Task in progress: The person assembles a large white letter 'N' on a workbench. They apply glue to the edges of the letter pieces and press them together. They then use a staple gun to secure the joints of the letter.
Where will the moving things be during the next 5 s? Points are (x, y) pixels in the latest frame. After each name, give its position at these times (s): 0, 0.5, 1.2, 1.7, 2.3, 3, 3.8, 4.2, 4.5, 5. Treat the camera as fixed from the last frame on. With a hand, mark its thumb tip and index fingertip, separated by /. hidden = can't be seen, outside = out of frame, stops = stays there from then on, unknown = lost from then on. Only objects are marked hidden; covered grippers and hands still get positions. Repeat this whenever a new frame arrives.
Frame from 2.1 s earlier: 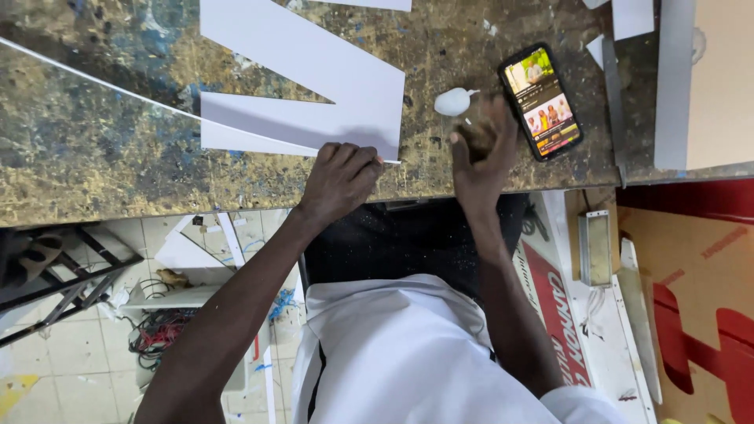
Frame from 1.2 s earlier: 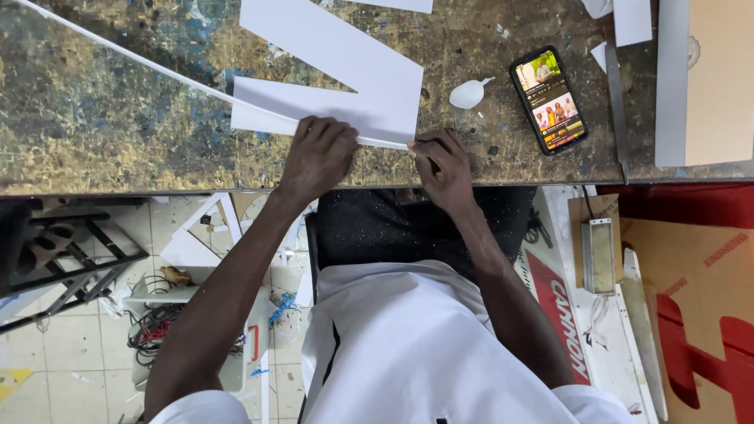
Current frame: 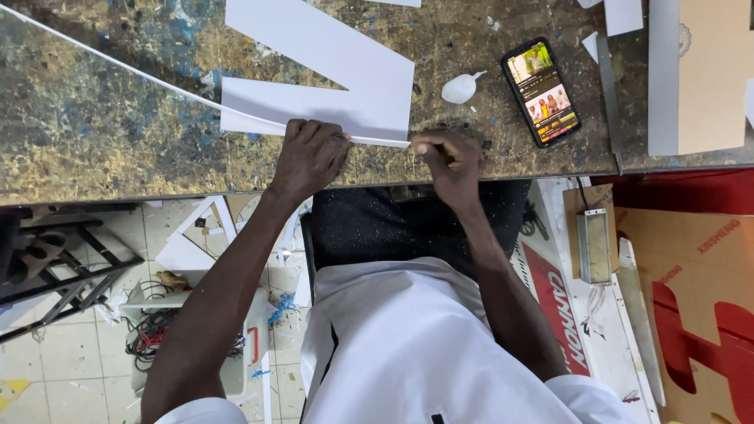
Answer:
small white glue bottle: (459, 88) (459, 88) (446, 86) (426, 99) (380, 97) (374, 91) (379, 85) (377, 90) (397, 88) (393, 93)
long white flexible strip: (203, 100) (204, 99) (237, 109) (234, 102) (204, 98) (210, 97) stops
right hand: (425, 140)/(415, 136) (428, 135)/(420, 138) (444, 98)/(461, 78) (415, 104)/(427, 89) (369, 103)/(377, 89) (362, 101)/(361, 84) (372, 98)/(367, 81) (369, 104)/(364, 86) (389, 106)/(385, 88) (380, 113)/(382, 91)

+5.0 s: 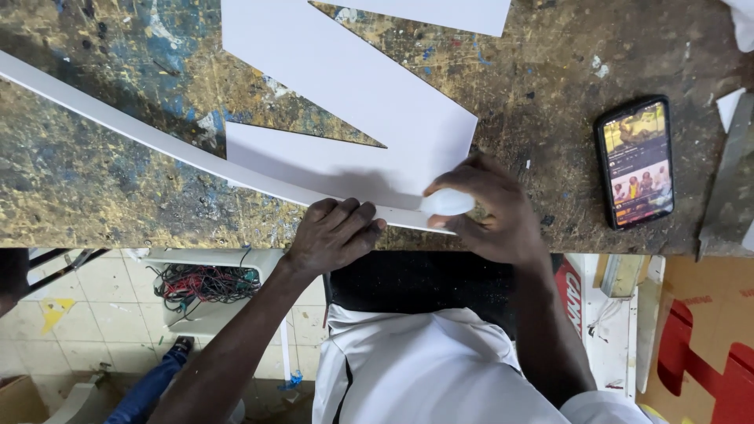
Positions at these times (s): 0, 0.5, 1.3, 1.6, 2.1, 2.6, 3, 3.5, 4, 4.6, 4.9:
small white glue bottle: (448, 203) (539, 208) (520, 210) (518, 211) (559, 155) (571, 180) stops
long white flexible strip: (212, 164) (211, 169) (198, 200) (127, 186) (147, 193) (160, 208) (149, 192) (151, 192) (177, 183) (179, 204) (170, 211)
large white letter N: (351, 80) (351, 80) (351, 80) (360, 80) (376, 78) (384, 86) (383, 81) (387, 86) (391, 76) (390, 86) (390, 92)
left hand: (382, 225)/(380, 226) (386, 219)/(377, 227) (384, 221)/(382, 224) (388, 225)/(384, 223) (416, 216)/(412, 221) (425, 218)/(422, 220) (419, 215)/(423, 216) (419, 214)/(426, 216) (410, 204)/(421, 205) (361, 209)/(357, 209) (361, 213)/(354, 218)
right hand: (427, 218)/(432, 189) (510, 209)/(536, 184) (506, 230)/(557, 199) (500, 210)/(537, 185) (550, 170)/(596, 148) (460, 217)/(458, 211) (455, 214)/(452, 206) (456, 210)/(460, 218) (455, 190)/(463, 210) (454, 199)/(453, 205) (452, 212)/(438, 207)

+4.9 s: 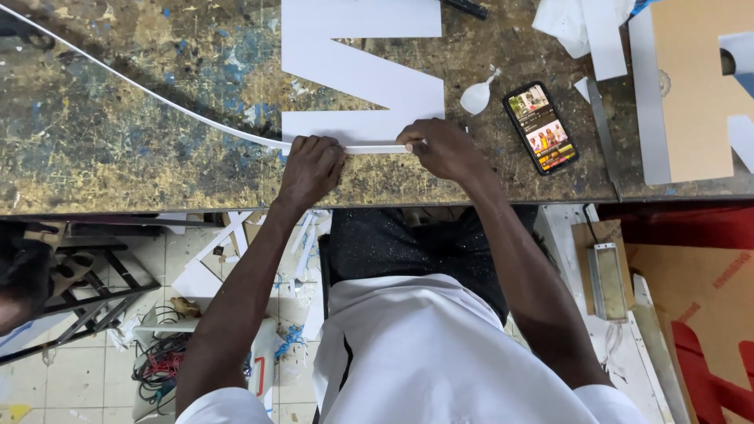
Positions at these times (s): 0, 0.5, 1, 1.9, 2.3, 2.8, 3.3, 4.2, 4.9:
small white glue bottle: (476, 97) (476, 97) (476, 97) (468, 98) (416, 88) (395, 113) (413, 90) (359, 90) (375, 92)
long white flexible strip: (218, 126) (231, 129) (230, 130) (248, 139) (269, 144) (265, 142) (275, 143) (252, 133) (255, 132)
right hand: (411, 146)/(401, 144) (409, 148)/(386, 148) (406, 157)/(382, 145) (456, 104)/(458, 93) (394, 102)/(413, 92) (390, 120)/(398, 102) (398, 100)/(408, 82) (348, 102)/(349, 88) (366, 105)/(363, 88)

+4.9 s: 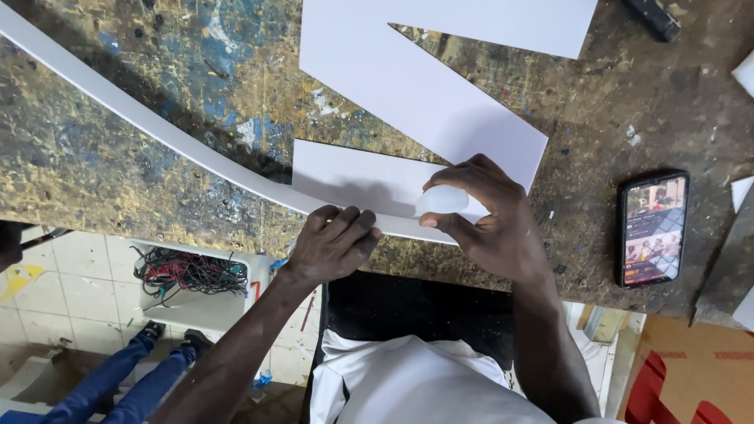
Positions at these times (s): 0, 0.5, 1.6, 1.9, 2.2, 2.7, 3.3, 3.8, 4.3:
small white glue bottle: (442, 201) (465, 209) (567, 231) (567, 230) (585, 210) (578, 214) stops
long white flexible strip: (253, 183) (254, 183) (235, 179) (234, 180) (235, 188) (238, 186) (245, 195) (242, 197) (205, 208)
large white letter N: (424, 100) (424, 100) (424, 100) (424, 100) (424, 100) (424, 100) (434, 100) (437, 93) (438, 105)
left hand: (379, 229)/(376, 235) (378, 230)/(376, 234) (375, 228)/(370, 233) (371, 222)/(370, 226) (368, 219)/(367, 222) (387, 217)/(386, 222) (382, 221)/(391, 222) (348, 205)/(347, 199) (362, 228)/(353, 230)
right hand: (422, 215)/(424, 188) (441, 226)/(445, 200) (544, 239)/(584, 216) (551, 247)/(570, 239) (572, 216)/(585, 221) (529, 276)/(522, 276) (440, 227)/(438, 227) (441, 230)/(437, 225) (447, 237)/(448, 230)

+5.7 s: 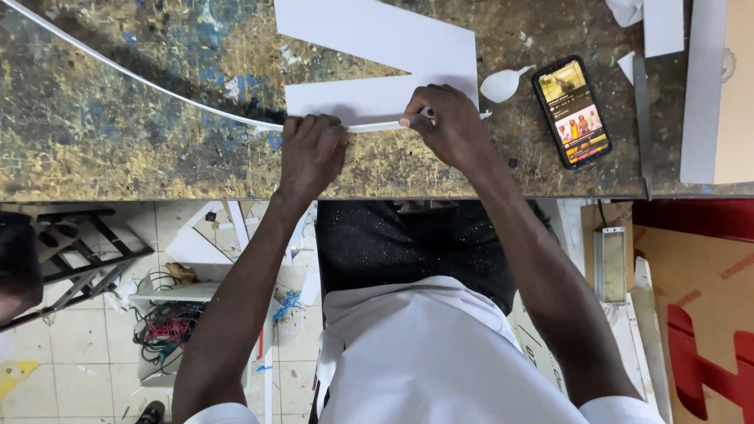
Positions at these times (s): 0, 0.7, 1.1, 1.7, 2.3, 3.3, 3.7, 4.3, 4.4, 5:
left hand: (353, 133)/(344, 133) (357, 133)/(345, 136) (356, 133)/(345, 136) (349, 134)/(343, 139) (353, 135)/(345, 139) (348, 137)/(349, 133) (347, 137)/(350, 132) (347, 144)/(350, 142) (347, 141)/(350, 139) (339, 142)/(350, 131)
right hand: (406, 119)/(407, 118) (406, 118)/(417, 120) (406, 121)/(411, 120) (404, 124)/(409, 124) (407, 124)/(411, 126) (406, 122)/(411, 124) (405, 123)/(410, 120) (386, 134)/(377, 109) (424, 126)/(413, 111) (485, 97)/(502, 67)

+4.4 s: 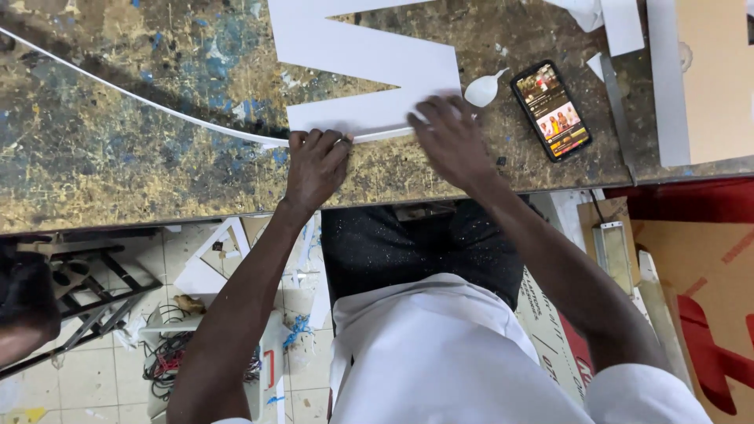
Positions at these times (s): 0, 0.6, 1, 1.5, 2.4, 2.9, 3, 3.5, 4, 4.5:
small white glue bottle: (482, 91) (482, 88) (405, 109) (396, 113) (395, 109) (393, 111) (393, 111) (392, 112) (390, 110) (383, 84)
long white flexible strip: (236, 133) (248, 134) (254, 135) (276, 139) (270, 143) (269, 145) (270, 145) stops
left hand: (347, 146)/(350, 143) (340, 150)/(349, 137) (345, 145)/(349, 136) (322, 146)/(323, 136) (295, 153)/(297, 147) (300, 148)/(297, 149) (302, 152)/(297, 150) (303, 151)/(296, 151) (304, 153)/(299, 150) (299, 149)/(293, 155)
right hand: (417, 127)/(406, 115) (469, 96)/(482, 69) (392, 119)/(386, 112) (378, 130)/(379, 124) (382, 128)/(374, 117) (381, 128)/(372, 116) (381, 127)/(370, 116) (380, 127)/(369, 119) (379, 123)/(364, 107) (370, 99)/(367, 67)

